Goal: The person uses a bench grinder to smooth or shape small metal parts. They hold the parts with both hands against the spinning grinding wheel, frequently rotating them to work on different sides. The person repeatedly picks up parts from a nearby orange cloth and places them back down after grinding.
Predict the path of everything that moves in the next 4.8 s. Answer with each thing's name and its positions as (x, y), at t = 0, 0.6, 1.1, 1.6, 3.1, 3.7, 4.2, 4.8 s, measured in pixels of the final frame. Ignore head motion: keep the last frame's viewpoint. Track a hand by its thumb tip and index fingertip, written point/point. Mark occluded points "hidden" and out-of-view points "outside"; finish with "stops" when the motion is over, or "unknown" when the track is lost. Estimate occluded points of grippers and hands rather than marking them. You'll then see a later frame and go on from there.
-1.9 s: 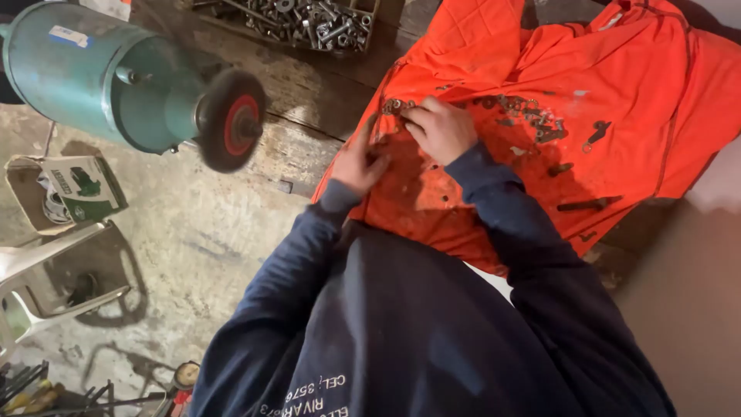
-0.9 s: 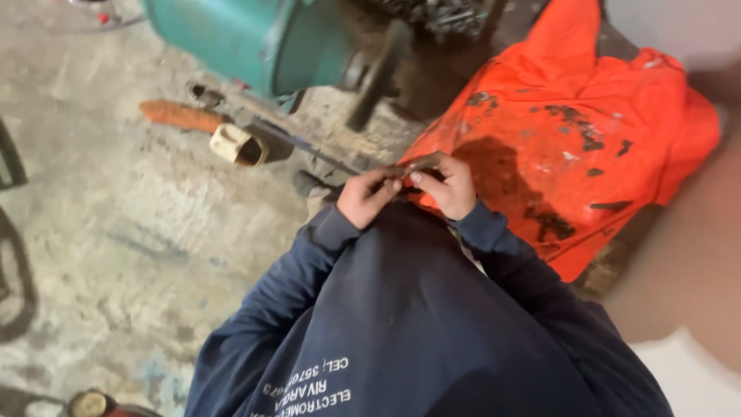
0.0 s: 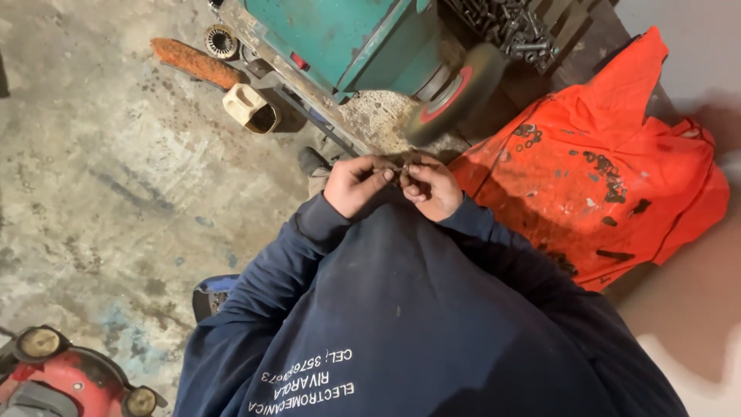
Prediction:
left hand: (389, 175)/(393, 173) (392, 159)/(403, 165) (391, 156)/(402, 162) (398, 157)/(407, 165) (389, 156)/(396, 162) (395, 156)/(399, 164) (391, 155)/(398, 162) (383, 159)/(391, 159)
right hand: (414, 168)/(408, 169) (421, 160)/(418, 168) (418, 159)/(414, 165) (424, 156)/(421, 165) (418, 152)/(412, 173) (419, 150)/(418, 170) (417, 151)/(418, 175) (414, 158)/(412, 166)

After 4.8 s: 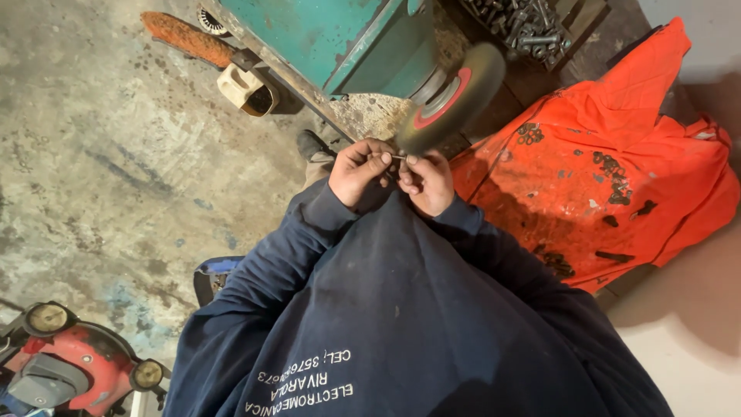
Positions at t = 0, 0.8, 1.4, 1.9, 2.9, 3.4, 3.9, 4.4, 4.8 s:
right hand: (414, 157)/(411, 165) (417, 148)/(411, 160) (420, 148)/(418, 164) (418, 150)/(416, 169) (413, 163)/(409, 163) (417, 152)/(414, 163) (419, 150)/(423, 161) (420, 151)/(426, 162) (416, 153)/(413, 161)

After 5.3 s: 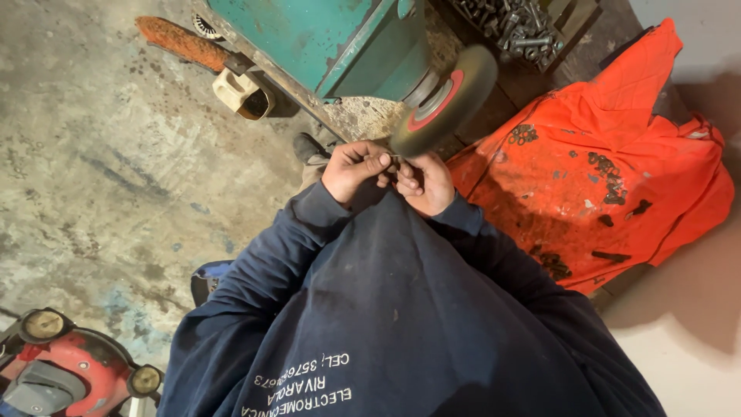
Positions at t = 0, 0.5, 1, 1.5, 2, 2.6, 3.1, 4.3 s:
left hand: (383, 157)/(388, 161) (383, 152)/(389, 157) (389, 153)/(393, 158) (379, 154)/(386, 150) (385, 152)/(391, 147) (390, 147)/(393, 147) (393, 148)/(393, 149) (386, 153)/(390, 144)
right hand: (411, 154)/(409, 164) (413, 152)/(415, 171) (418, 150)/(417, 160) (406, 156)/(403, 159) (400, 156)/(402, 148) (404, 150)/(405, 149) (408, 147)/(406, 146) (401, 156)/(394, 163)

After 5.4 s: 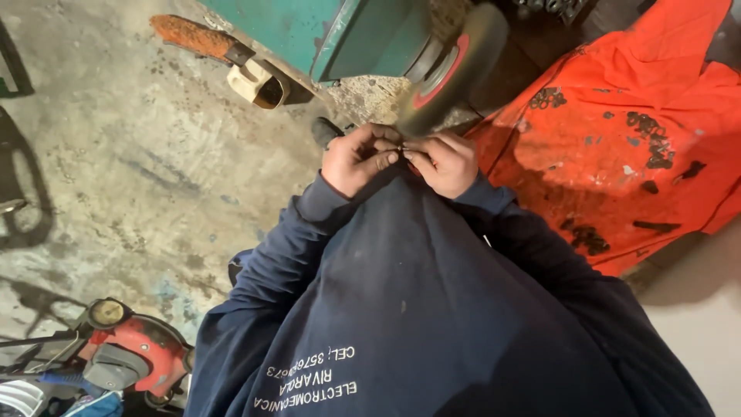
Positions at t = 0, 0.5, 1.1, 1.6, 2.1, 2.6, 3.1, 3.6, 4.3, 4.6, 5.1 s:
small metal washer: (401, 149) (402, 144) (404, 146) (406, 145) (407, 147) (406, 146) (420, 158) (397, 144) (483, 109) outside outside
left hand: (396, 156)/(395, 136) (396, 142)/(397, 149) (397, 144)/(391, 149) (398, 146)/(400, 154) (398, 148)/(399, 154) (397, 151)/(398, 157) (405, 177)/(399, 169) (392, 157)/(389, 144) (409, 180)/(395, 176) (406, 183)/(399, 177) (399, 187)/(397, 176)
right hand: (408, 150)/(410, 143) (409, 139)/(415, 132) (411, 141)/(407, 141) (414, 140)/(407, 141) (416, 138)/(408, 142) (414, 143)/(409, 147) (425, 156)/(416, 163) (408, 147)/(406, 147) (489, 105)/(494, 103) outside outside

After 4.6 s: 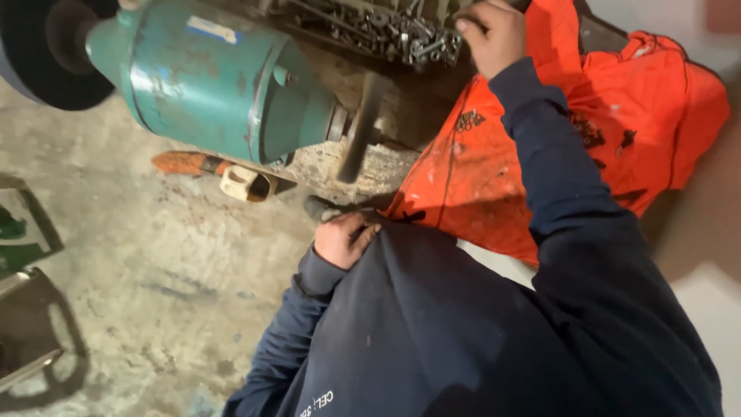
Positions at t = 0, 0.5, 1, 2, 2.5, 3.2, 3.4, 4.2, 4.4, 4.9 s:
small metal washer: (456, 21) (388, 27) hidden hidden hidden hidden hidden hidden hidden hidden
small dark metal washer: hidden hidden hidden hidden (448, 118) (401, 189) (364, 208) (65, 313) outside hidden
left hand: (377, 229)/(371, 225) (375, 233)/(371, 224) (378, 233)/(373, 224) (387, 236)/(386, 225) (386, 237)/(385, 226) (372, 218)/(373, 206) (362, 209)/(367, 214) (164, 289)/(166, 297) outside (342, 221)/(335, 217)
right hand: (468, 17)/(467, 8) (401, 29)/(395, 23) (481, 62)/(475, 53) (467, 115)/(470, 112) (453, 119)/(451, 113) (406, 187)/(417, 188) (371, 211)/(373, 206) (381, 219)/(382, 211) (385, 210)/(386, 201) (397, 206)/(401, 199)

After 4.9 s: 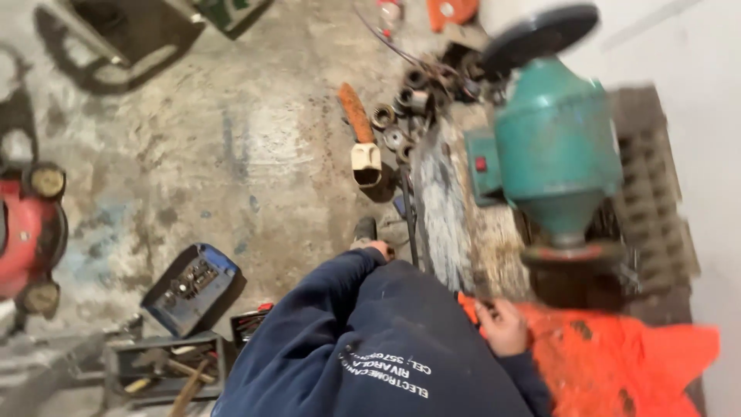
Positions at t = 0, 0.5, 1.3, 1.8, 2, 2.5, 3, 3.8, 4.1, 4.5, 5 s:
small shiny metal washer: hidden hidden (587, 311) (614, 225) (604, 208) hidden hidden hidden hidden hidden hidden
small metal washer: hidden hidden hidden hidden hidden hidden (588, 300) (506, 267) (502, 265) stops
left hand: (397, 258)/(395, 250) (357, 235)/(357, 234) (366, 242)/(367, 240) (364, 242)/(364, 240) (364, 242)/(364, 240) (371, 237)/(370, 235) (383, 231)/(382, 228) (503, 270)/(510, 259) (504, 266)/(509, 257) (503, 264)/(509, 259) (502, 256)/(505, 257)
right hand: (479, 302)/(484, 301) (597, 315)/(600, 318) (587, 312)/(592, 314) (620, 223)/(622, 224) (616, 217)/(619, 213) (633, 316)/(634, 312) (586, 303)/(593, 307) (510, 271)/(501, 270) (505, 272)/(498, 268) (503, 273)/(497, 268) (508, 269)/(502, 269)

